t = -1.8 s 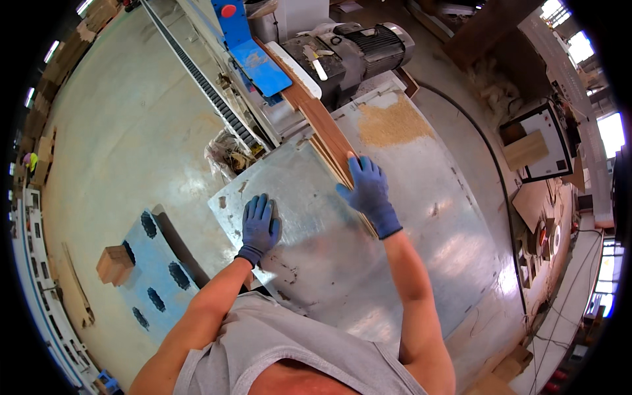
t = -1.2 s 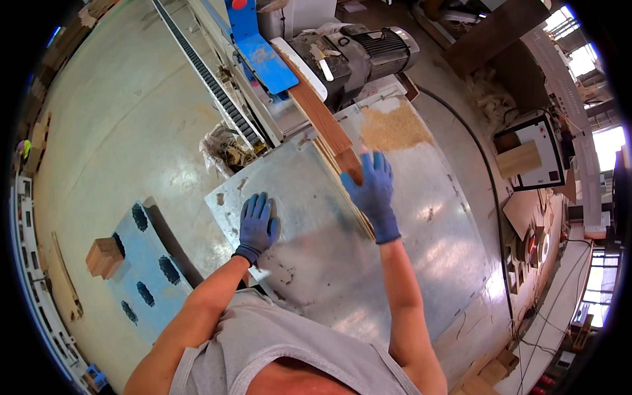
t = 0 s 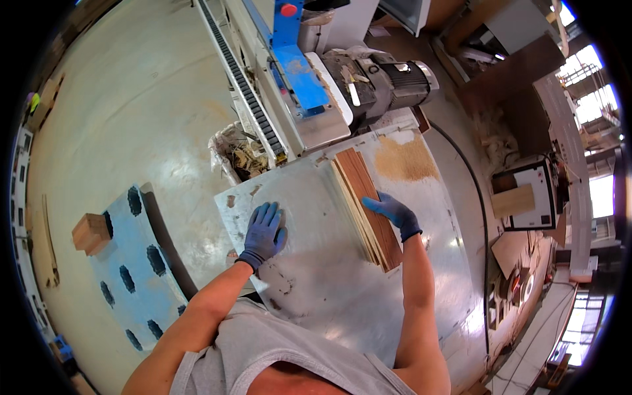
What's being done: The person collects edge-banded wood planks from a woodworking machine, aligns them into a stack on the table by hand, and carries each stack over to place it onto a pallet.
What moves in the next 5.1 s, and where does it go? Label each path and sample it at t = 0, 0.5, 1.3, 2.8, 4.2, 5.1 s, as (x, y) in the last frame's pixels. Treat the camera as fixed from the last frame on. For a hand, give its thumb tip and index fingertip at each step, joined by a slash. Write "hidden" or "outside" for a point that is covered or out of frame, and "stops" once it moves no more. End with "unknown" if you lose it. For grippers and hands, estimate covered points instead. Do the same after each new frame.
stack of brown wood planks: (367, 207) (327, 224) (271, 258) (278, 255) (285, 256) (286, 256)
left hand: (283, 230)/(279, 210) (250, 239)/(245, 222) (217, 229)/(229, 230) (254, 193)/(260, 190) unknown
right hand: (366, 202)/(364, 193) (323, 224)/(320, 211) (261, 265)/(256, 246) (263, 264)/(279, 236) (273, 277)/(294, 246) (275, 274)/(290, 246)

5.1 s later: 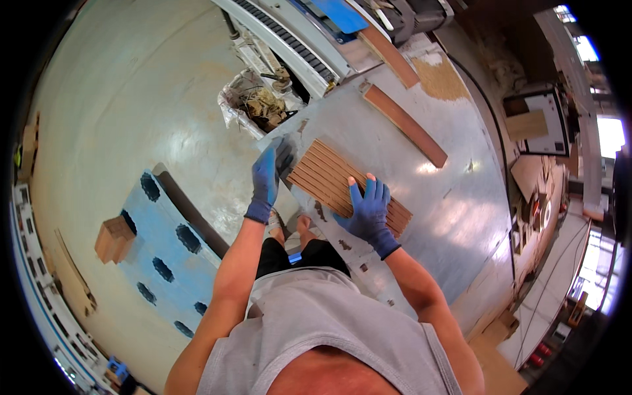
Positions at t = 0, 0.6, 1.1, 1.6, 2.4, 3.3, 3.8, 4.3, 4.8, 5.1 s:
stack of brown wood planks: (349, 191) (308, 196) (158, 238) (118, 258) (119, 266) (118, 258) (118, 256) stops
left hand: (271, 151)/(283, 141) (286, 190)/(287, 178) (157, 242)/(167, 215) (113, 268)/(117, 256) (119, 271)/(123, 265) (119, 260)/(122, 257) (117, 257)/(120, 254) (116, 254)/(121, 252) (115, 274)/(119, 272) (108, 266)/(113, 264)
right hand: (339, 213)/(353, 179) (307, 202)/(313, 174) (158, 229)/(159, 217) (115, 259)/(118, 241) (124, 260)/(129, 250) (122, 246)/(127, 241) (123, 242)/(128, 237) (122, 239)/(127, 236) (125, 225)/(128, 229) (128, 223)/(134, 226)

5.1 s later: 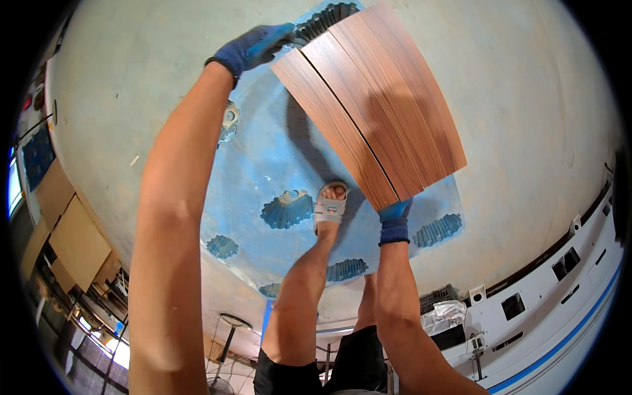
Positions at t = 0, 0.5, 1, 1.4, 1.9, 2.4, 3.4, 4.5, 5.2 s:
stack of brown wood planks: (338, 126) (333, 130) (335, 130) (339, 127) (353, 122) (358, 120) (357, 102) stops
left hand: (290, 27)/(296, 38) (310, 62)/(318, 54) (314, 53)/(319, 57) (312, 45)/(320, 50) (288, 87)/(297, 89) (328, 103)/(335, 103) (305, 206)/(309, 201) (301, 323)/(303, 320) (290, 338)/(292, 336)
right hand: (412, 179)/(395, 167) (406, 184)/(391, 171) (410, 186)/(394, 172) (412, 180)/(395, 166) (422, 170)/(402, 156) (421, 169)/(404, 167) (430, 231)/(421, 233) (442, 347)/(439, 348) (396, 375)/(393, 373)

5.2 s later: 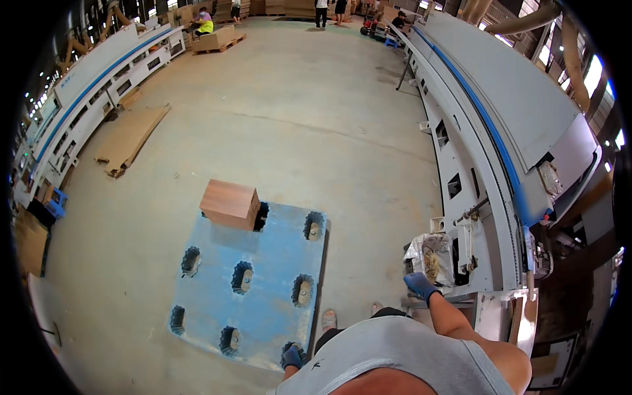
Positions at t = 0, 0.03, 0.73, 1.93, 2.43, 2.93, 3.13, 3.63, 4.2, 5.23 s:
left hand: (298, 343)/(300, 342) (297, 341)/(301, 342) (284, 334)/(286, 335) (355, 318)/(352, 317) (373, 323)/(369, 324) (488, 325)/(480, 327) (490, 328)/(483, 332) (491, 325)/(485, 328) stops
right hand: (402, 280)/(404, 285) (402, 279)/(405, 283) (455, 259)/(456, 263) (472, 367)/(479, 366) (485, 361)/(490, 360) (512, 323)/(519, 321) (511, 327)/(518, 323) (498, 344)/(510, 335) (501, 343)/(512, 333) (508, 344)/(520, 332)

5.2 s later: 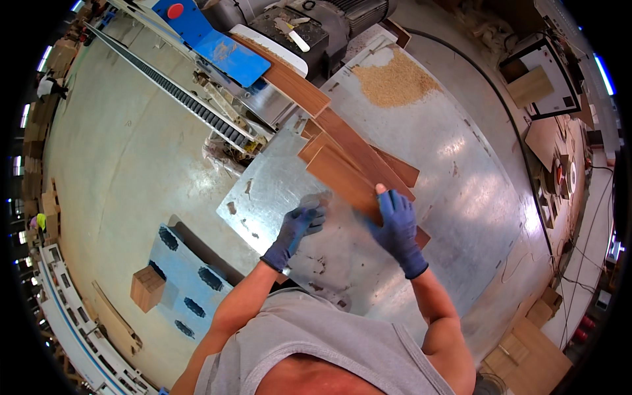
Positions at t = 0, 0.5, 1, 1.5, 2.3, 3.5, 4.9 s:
stack of brown wood planks: (362, 180) (360, 156) (363, 156) (367, 160) (370, 162) (361, 154) (369, 158)
left hand: (313, 209)/(318, 206) (353, 183)/(353, 180) (357, 177)/(356, 171) (364, 179)/(367, 168) (371, 173)/(374, 162) (290, 197)/(283, 177) (291, 197)/(283, 177)
right hand: (370, 217)/(379, 186) (382, 176)/(392, 147) (377, 176)/(388, 138) (379, 177)/(376, 145) (371, 165)/(372, 149) (365, 161)/(375, 123) (376, 159)/(372, 138)

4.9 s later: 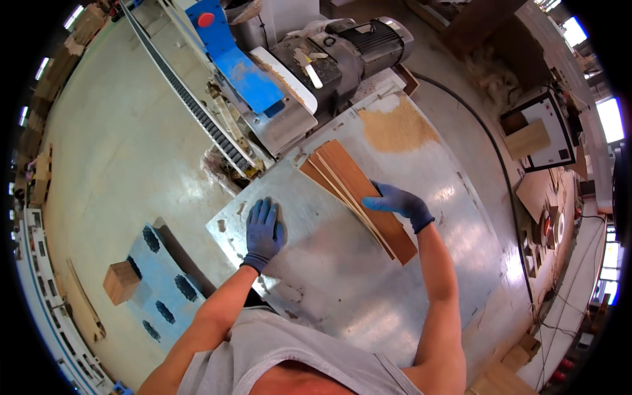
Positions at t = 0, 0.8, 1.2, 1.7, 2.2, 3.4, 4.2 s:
stack of brown wood planks: (359, 199) (282, 264) (270, 279) (265, 274) (286, 272) (291, 277) (295, 276)
left hand: (279, 225)/(275, 204) (212, 248)/(218, 243) (211, 259)/(224, 254) (207, 247)/(221, 241) (229, 218)/(241, 213) (235, 240)/(248, 222) (235, 236)/(240, 221)
right hand: (366, 201)/(365, 180) (282, 275)/(279, 247) (269, 295)/(268, 258) (271, 296)/(269, 249) (282, 288)/(280, 259) (289, 295)/(296, 263) (288, 294)/(291, 266)

